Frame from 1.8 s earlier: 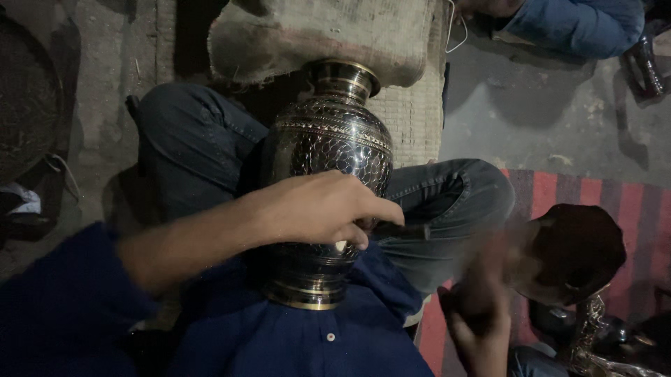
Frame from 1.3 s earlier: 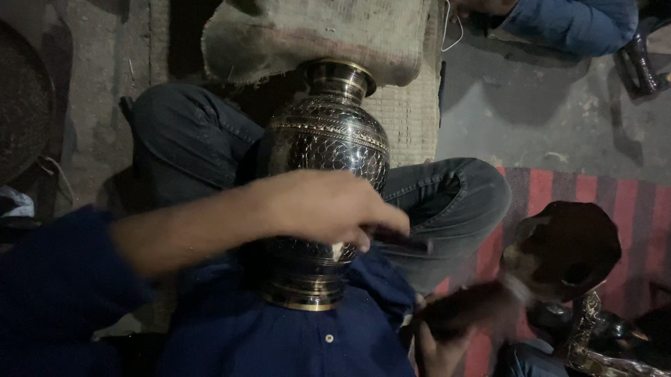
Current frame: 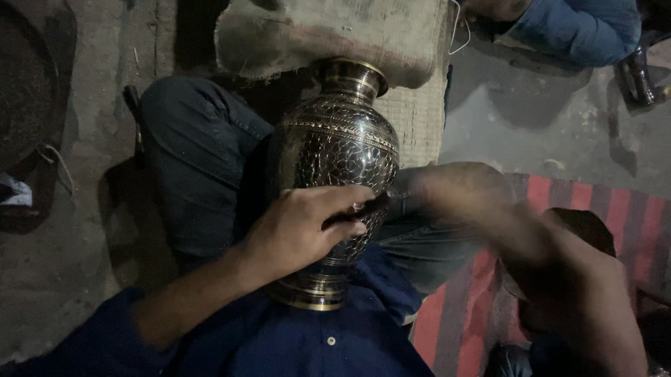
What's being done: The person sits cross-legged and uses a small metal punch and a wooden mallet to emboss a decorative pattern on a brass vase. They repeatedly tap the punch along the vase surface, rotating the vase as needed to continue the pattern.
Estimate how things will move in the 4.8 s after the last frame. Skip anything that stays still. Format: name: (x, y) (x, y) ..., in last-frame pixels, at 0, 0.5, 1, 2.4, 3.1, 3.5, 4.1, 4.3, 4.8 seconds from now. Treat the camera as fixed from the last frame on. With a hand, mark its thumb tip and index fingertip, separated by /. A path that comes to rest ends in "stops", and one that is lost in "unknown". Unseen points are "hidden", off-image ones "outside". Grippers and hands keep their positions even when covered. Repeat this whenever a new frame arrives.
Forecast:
small metal punch: (369, 204) (393, 200) (340, 174) (370, 178) (406, 224) (388, 201) (331, 163) (342, 153) (384, 218)
flat wooden mallet: (482, 215) (489, 253) (439, 206) (467, 192) (488, 268) (502, 220) (493, 193) (485, 232) (437, 245)
left hand: (365, 231)/(373, 197) (372, 227)/(399, 192) (352, 204)/(347, 164) (369, 213)/(380, 167) (372, 233)/(404, 214) (372, 223)/(397, 188) (347, 185)/(337, 154) (348, 193)/(350, 151) (354, 235)/(384, 213)
right hand: (536, 237)/(505, 228) (472, 291)/(503, 252) (461, 248)/(476, 204) (516, 249)/(512, 203) (453, 276)/(495, 249) (484, 261)/(516, 229) (514, 257)/(540, 190) (527, 249)/(515, 232) (439, 288)/(466, 252)

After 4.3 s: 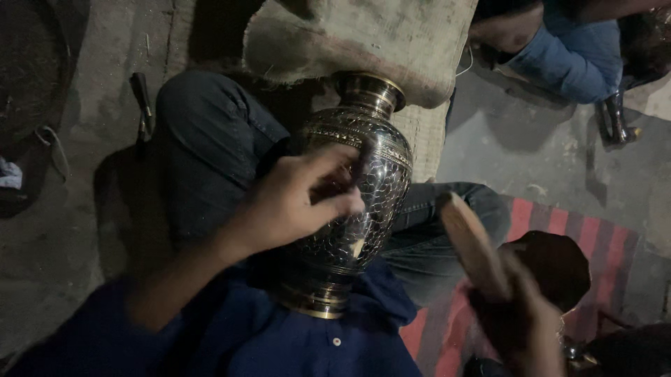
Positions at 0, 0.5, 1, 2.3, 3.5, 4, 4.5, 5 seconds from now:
small metal punch: (359, 164) (391, 231) (397, 246) (344, 200) (351, 209) (352, 212) (363, 220) (360, 224)
flat wooden mallet: (475, 249) (428, 258) (521, 306) (502, 187) (439, 221) (503, 204) (465, 222) (507, 219)
left hand: (361, 204)/(366, 163) (360, 245)/(390, 225) (359, 253)/(397, 237) (347, 230)/(350, 200) (349, 241)/(353, 207) (351, 238)/(358, 202) (353, 247)/(370, 211) (348, 248)/(362, 210)
right hand: (515, 269)/(503, 252) (427, 300)/(455, 268) (462, 294)/(482, 276) (511, 216)/(528, 209) (490, 264)/(489, 214) (497, 266)/(498, 199) (493, 251)/(495, 215) (486, 256)/(492, 216)

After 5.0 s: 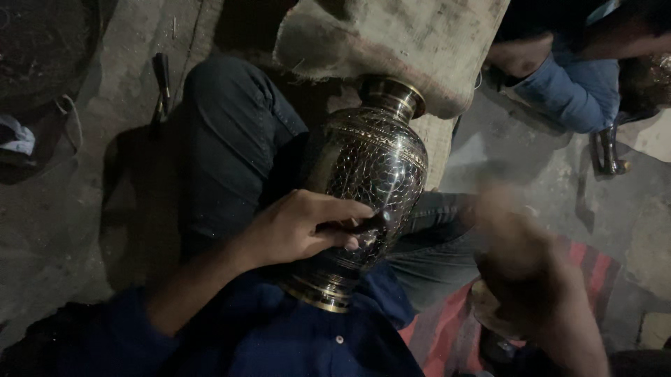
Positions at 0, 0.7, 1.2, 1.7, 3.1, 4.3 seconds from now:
small metal punch: (369, 224) (353, 215) (333, 216) (345, 210) (358, 234) (344, 222)
flat wooden mallet: (508, 232) (429, 204) (430, 168) (441, 194) (467, 238) (463, 198)
left hand: (355, 246)/(373, 210) (352, 242)/(357, 211) (343, 243)/(338, 213) (350, 242)/(349, 206) (351, 253)/(366, 221) (349, 250)/(348, 215)
right hand: (485, 267)/(494, 228) (487, 262)/(482, 181) (482, 237)/(467, 161) (492, 270)/(485, 171) (489, 275)/(493, 231) (491, 271)/(499, 188)

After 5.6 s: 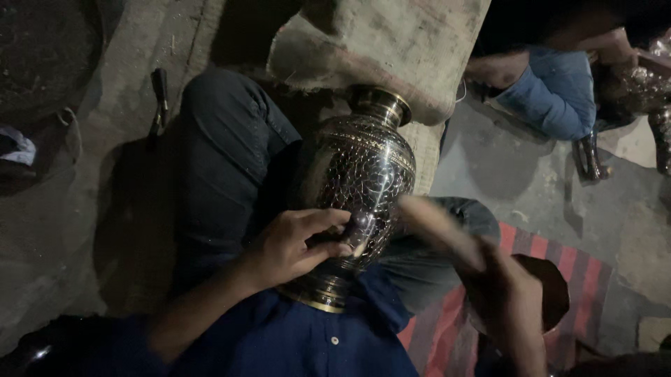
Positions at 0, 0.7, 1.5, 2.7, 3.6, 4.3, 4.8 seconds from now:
small metal punch: (354, 228) (332, 228) (360, 249) (348, 234) (377, 232) (372, 243) (390, 271)
flat wooden mallet: (446, 236) (440, 226) (421, 231) (439, 258) (401, 274) (469, 272) (444, 330)
left hand: (347, 253)/(353, 220) (345, 254)/(340, 222) (341, 266)/(365, 239) (341, 256)/(354, 225) (374, 260)/(381, 226) (365, 265)/(379, 235) (362, 279)/(390, 261)
right hand: (473, 254)/(468, 244) (494, 281)/(488, 209) (452, 268)/(460, 236) (459, 276)/(473, 239) (394, 324)/(419, 285) (452, 312)/(475, 272) (403, 339)/(435, 320)

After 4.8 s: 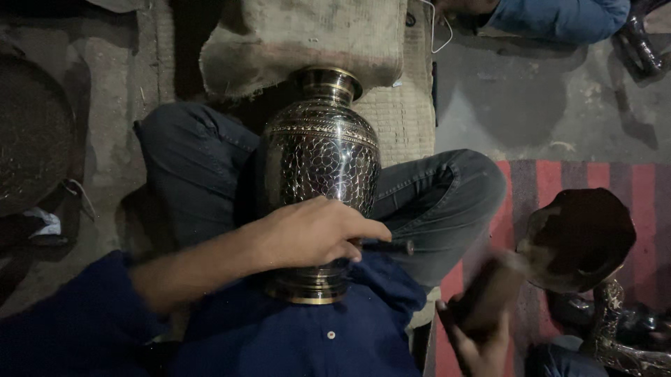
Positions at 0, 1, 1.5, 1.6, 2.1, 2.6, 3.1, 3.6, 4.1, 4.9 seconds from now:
small metal punch: (388, 247) (382, 278) (378, 278) (377, 276) (390, 274) (389, 272) (387, 238) (381, 226) (390, 251) (349, 172)
flat wooden mallet: (488, 293) (426, 330) (427, 333) (423, 316) (441, 316) (439, 326) (445, 290) (511, 268) (444, 283) (448, 251)
left hand: (359, 262)/(388, 237) (347, 278)/(386, 271) (346, 279)/(383, 271) (345, 278)/(380, 271) (353, 272)/(389, 265) (354, 273)/(392, 263) (363, 257)/(388, 236) (361, 247)/(379, 218) (360, 263)/(393, 244) (347, 207)/(348, 183)
right hand: (444, 311)/(477, 285) (410, 325)/(434, 305) (411, 317)/(435, 301) (417, 313)/(440, 296) (403, 322)/(441, 304) (401, 322)/(435, 301) (430, 324)/(456, 287) (446, 291)/(477, 261) (430, 318)/(459, 286) (436, 292)/(462, 254)

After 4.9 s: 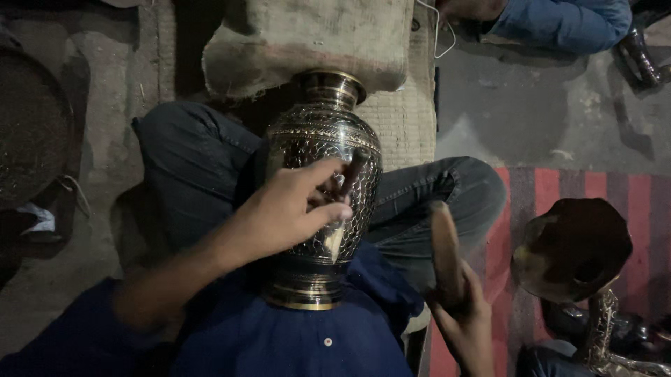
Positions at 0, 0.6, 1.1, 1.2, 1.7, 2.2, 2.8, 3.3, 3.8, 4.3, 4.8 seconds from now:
small metal punch: (350, 176) (346, 200) (364, 202) (369, 205) (381, 215) (379, 217) (397, 221) (387, 212) (345, 197) (350, 196) (370, 201)
flat wooden mallet: (446, 257) (506, 173) (476, 188) (468, 190) (509, 200) (473, 229) (437, 237) (500, 230) (446, 194) (444, 192) (481, 189)
left hand: (346, 212)/(349, 187) (354, 222)/(348, 187) (365, 225)/(369, 187) (364, 229)/(371, 191) (367, 239)/(381, 202) (366, 240)/(382, 204) (370, 240)/(402, 213) (368, 231)/(390, 198) (351, 220)/(342, 185) (353, 221)/(349, 183) (365, 225)/(379, 187)
right hand: (432, 298)/(459, 260) (469, 226)/(493, 177) (481, 230)/(484, 180) (472, 233)/(482, 175) (479, 248)/(488, 208) (465, 263)/(480, 223) (429, 281)/(448, 238) (473, 275)/(490, 234) (505, 232)/(503, 179) (498, 221)/(498, 167) (499, 237)/(516, 191)

